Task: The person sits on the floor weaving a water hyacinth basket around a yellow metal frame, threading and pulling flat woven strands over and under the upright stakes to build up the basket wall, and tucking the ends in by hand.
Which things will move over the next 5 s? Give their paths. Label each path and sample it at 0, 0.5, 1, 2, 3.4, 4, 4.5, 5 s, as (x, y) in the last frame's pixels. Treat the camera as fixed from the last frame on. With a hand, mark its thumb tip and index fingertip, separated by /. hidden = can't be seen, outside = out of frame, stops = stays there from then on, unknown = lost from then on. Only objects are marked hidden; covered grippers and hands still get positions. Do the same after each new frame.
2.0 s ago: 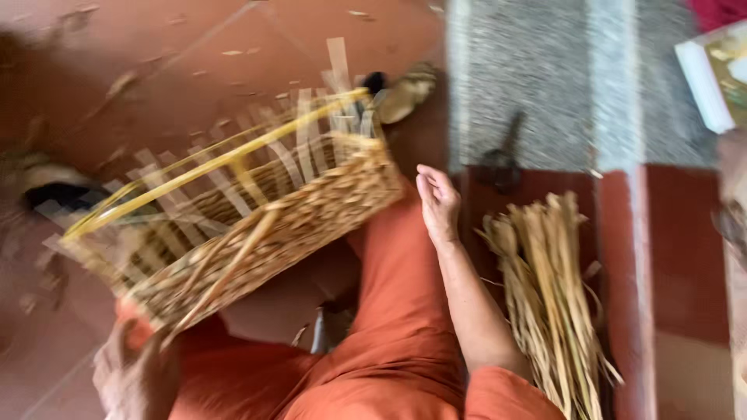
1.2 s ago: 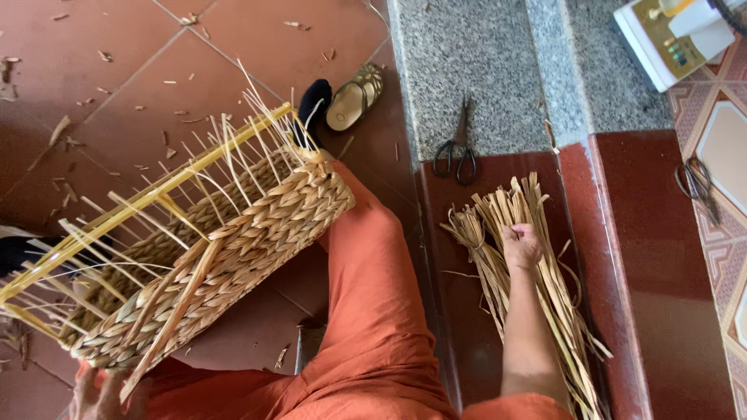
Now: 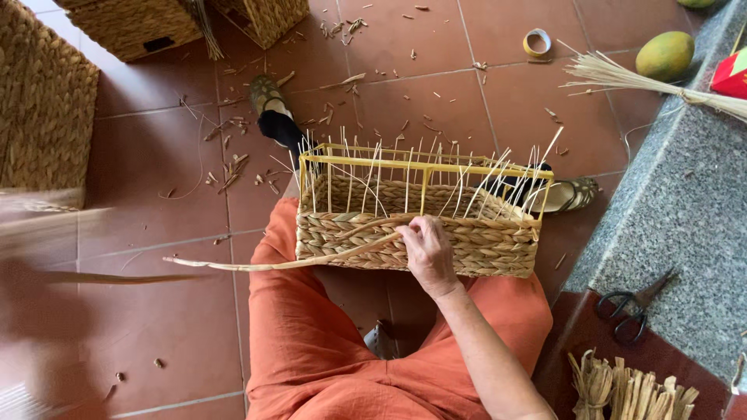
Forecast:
woven basket with yellow metal frame: (420, 216) (421, 213) (423, 215) (426, 210) (431, 208) stops
long flat water hyacinth strand: (111, 279) (293, 269) (300, 271) (350, 154) (360, 222) (384, 214) (317, 217) (321, 232)
long flat water hyacinth strand: (292, 264) (292, 233) (304, 236) (307, 231) (372, 243) (294, 214) (327, 168) (333, 167)
left hand: (182, 241)/(171, 205) (412, 229)/(407, 222) (406, 235)/(406, 228) (403, 231)/(410, 220) (342, 228)/(349, 217) (368, 217)/(370, 209) (392, 219)/(391, 214) (391, 190)/(393, 190)
right hand: (406, 235)/(400, 227) (436, 227)/(436, 218) (426, 221)/(426, 218) (429, 221)/(427, 215) (420, 204)/(423, 192) (412, 223)/(408, 209) (419, 209)/(418, 203) (420, 208)/(418, 199)

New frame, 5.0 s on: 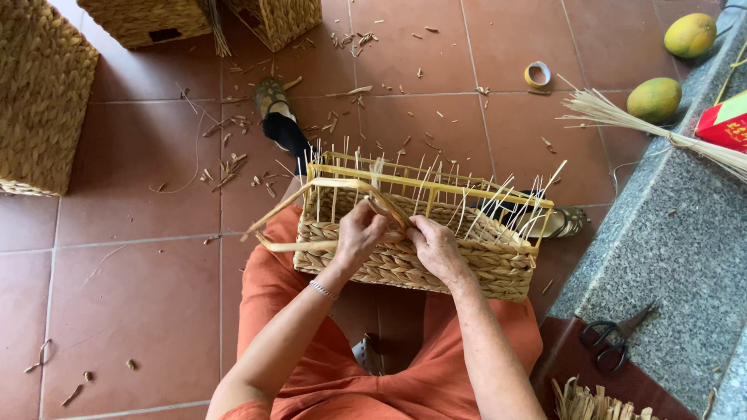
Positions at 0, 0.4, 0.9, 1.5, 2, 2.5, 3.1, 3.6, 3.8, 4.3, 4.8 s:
long flat water hyacinth strand: (309, 246) (313, 266) (354, 260) (355, 256) (358, 243) (337, 187) (323, 217) (347, 228) (347, 231) (320, 224) (281, 214)
long flat water hyacinth strand: (327, 183) (323, 196) (279, 206) (356, 230) (333, 224) (297, 222) (288, 246) (348, 257) (348, 258) (289, 249) (268, 216)
left hand: (382, 211)/(383, 211) (387, 262)/(387, 259) (355, 234)/(355, 209) (329, 249)/(331, 227) (335, 247)/(330, 240) (371, 231)/(379, 224) (374, 244)/(379, 237) (327, 229)/(328, 222) (328, 233)/(326, 230) (351, 261)/(347, 251) (340, 248)/(357, 226)
right hand: (409, 230)/(407, 222) (402, 230)/(401, 222) (395, 236)/(395, 230) (395, 219)/(402, 215) (390, 233)/(385, 227) (396, 232)/(395, 223) (389, 220)/(388, 216) (384, 224)/(384, 224) (385, 218)/(387, 220) (378, 218)/(372, 216) (376, 226)/(377, 220)

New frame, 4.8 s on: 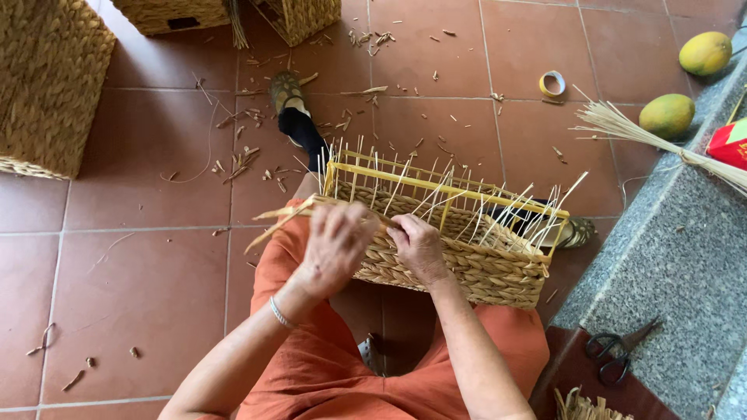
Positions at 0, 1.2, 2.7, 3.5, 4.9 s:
long flat water hyacinth strand: (298, 210) (281, 242) (302, 251) (288, 151) (336, 220)
long flat water hyacinth strand: (286, 212) (336, 230) (331, 220) (280, 232) (351, 251)
left hand: (355, 247)/(374, 226) (371, 253)/(376, 224) (286, 258)/(282, 254) (380, 203)/(377, 191) (318, 220)/(316, 212)
right hand: (389, 227)/(391, 221) (389, 226)/(385, 219) (387, 210)/(386, 211) (389, 220)/(388, 213) (377, 212)/(385, 201)

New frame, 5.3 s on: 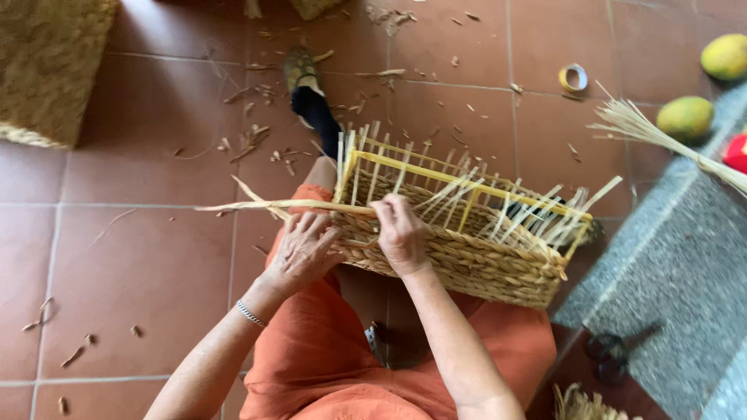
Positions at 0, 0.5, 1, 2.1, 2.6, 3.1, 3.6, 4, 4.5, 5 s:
long flat water hyacinth strand: (298, 204) (350, 206) (305, 204) (340, 236) (332, 239) (237, 225) (278, 149) (283, 156) (275, 180) (325, 201)
long flat water hyacinth strand: (350, 243) (225, 199) (353, 167) (352, 194) (332, 207) (331, 207) (287, 204) (276, 206) (271, 209) (246, 247)
left hand: (334, 247)/(332, 231) (321, 203)/(326, 195) (374, 192)/(368, 183) (345, 206)/(349, 183) (322, 204)/(318, 199) (322, 224)/(315, 221) (361, 194)/(361, 188) (338, 193)/(345, 197) (340, 216)/(340, 187) (328, 202)/(323, 198)
right hand: (381, 204)/(377, 204) (376, 219)/(373, 211) (391, 209)/(389, 202) (377, 210)/(377, 209) (379, 197)/(390, 188) (369, 210)/(364, 202) (378, 205)/(377, 199) (375, 204)/(374, 199) (367, 203)/(365, 200) (369, 195)/(371, 199)

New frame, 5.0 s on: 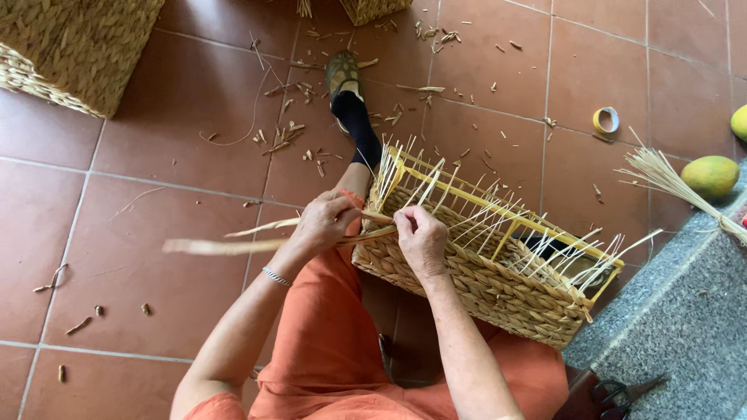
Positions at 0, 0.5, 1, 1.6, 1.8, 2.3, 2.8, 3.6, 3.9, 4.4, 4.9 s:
long flat water hyacinth strand: (368, 216) (364, 221) (313, 229) (382, 199) (384, 195) (365, 219) (359, 227) (359, 227) (359, 227) (325, 187) (310, 181)
long flat water hyacinth strand: (274, 245) (268, 252) (323, 117) (355, 119) (294, 137) (424, 186) (389, 184) (267, 251) (417, 307) (414, 233) (410, 233)
left hand: (358, 212)/(354, 208) (339, 244)/(340, 241) (373, 205)/(379, 195) (396, 189)/(407, 182) (397, 187)/(408, 183) (371, 176)/(378, 168) (327, 172)/(331, 176) (368, 250)/(375, 246) (395, 284)/(407, 266) (383, 213)/(378, 198) (378, 198)/(379, 194)
right hand: (399, 212)/(401, 216) (389, 217)/(383, 213) (389, 209)/(395, 200) (386, 204)/(395, 194) (378, 205)/(391, 205) (409, 236)/(409, 225) (475, 294)/(471, 287) (440, 266)/(425, 262) (405, 242)/(402, 234) (418, 241)/(425, 239) (422, 246)/(424, 248)

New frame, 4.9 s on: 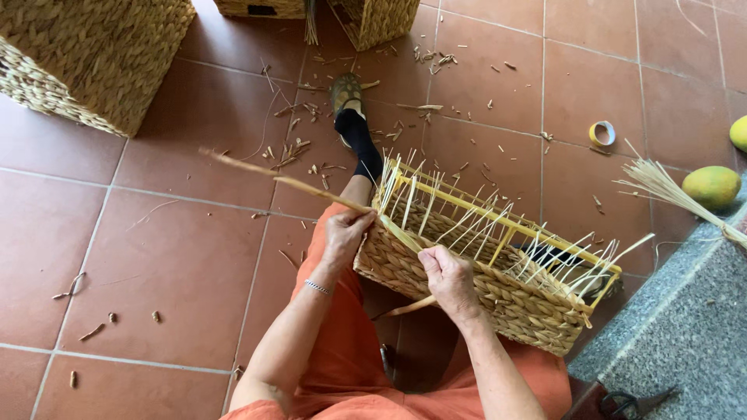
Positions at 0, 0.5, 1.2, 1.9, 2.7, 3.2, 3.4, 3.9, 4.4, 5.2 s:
long flat water hyacinth strand: (309, 189) (362, 153) (382, 166) (371, 158) (387, 220) (406, 238) (426, 247) (450, 282) hidden hidden
long flat water hyacinth strand: (409, 241) (388, 244) (394, 266) (393, 272) (385, 314) (389, 270) (390, 268) (386, 267) (422, 239) (412, 226)
left hand: (377, 208)/(379, 204) (389, 202)/(385, 182) (391, 201)/(394, 192) (384, 204)/(393, 200) (392, 207)/(396, 201) (387, 212)/(386, 206) (385, 211)/(382, 202) (408, 214)/(406, 216) (388, 227)/(403, 214) (390, 232)/(393, 228)
right hand: (420, 254)/(423, 256) (391, 256)/(399, 256) (417, 219)/(407, 224) (404, 206)/(400, 205) (379, 257)/(377, 248) (428, 257)/(428, 257) (450, 261)/(457, 264) (386, 280)/(402, 269) (435, 244)/(437, 239) (420, 228)/(435, 232)

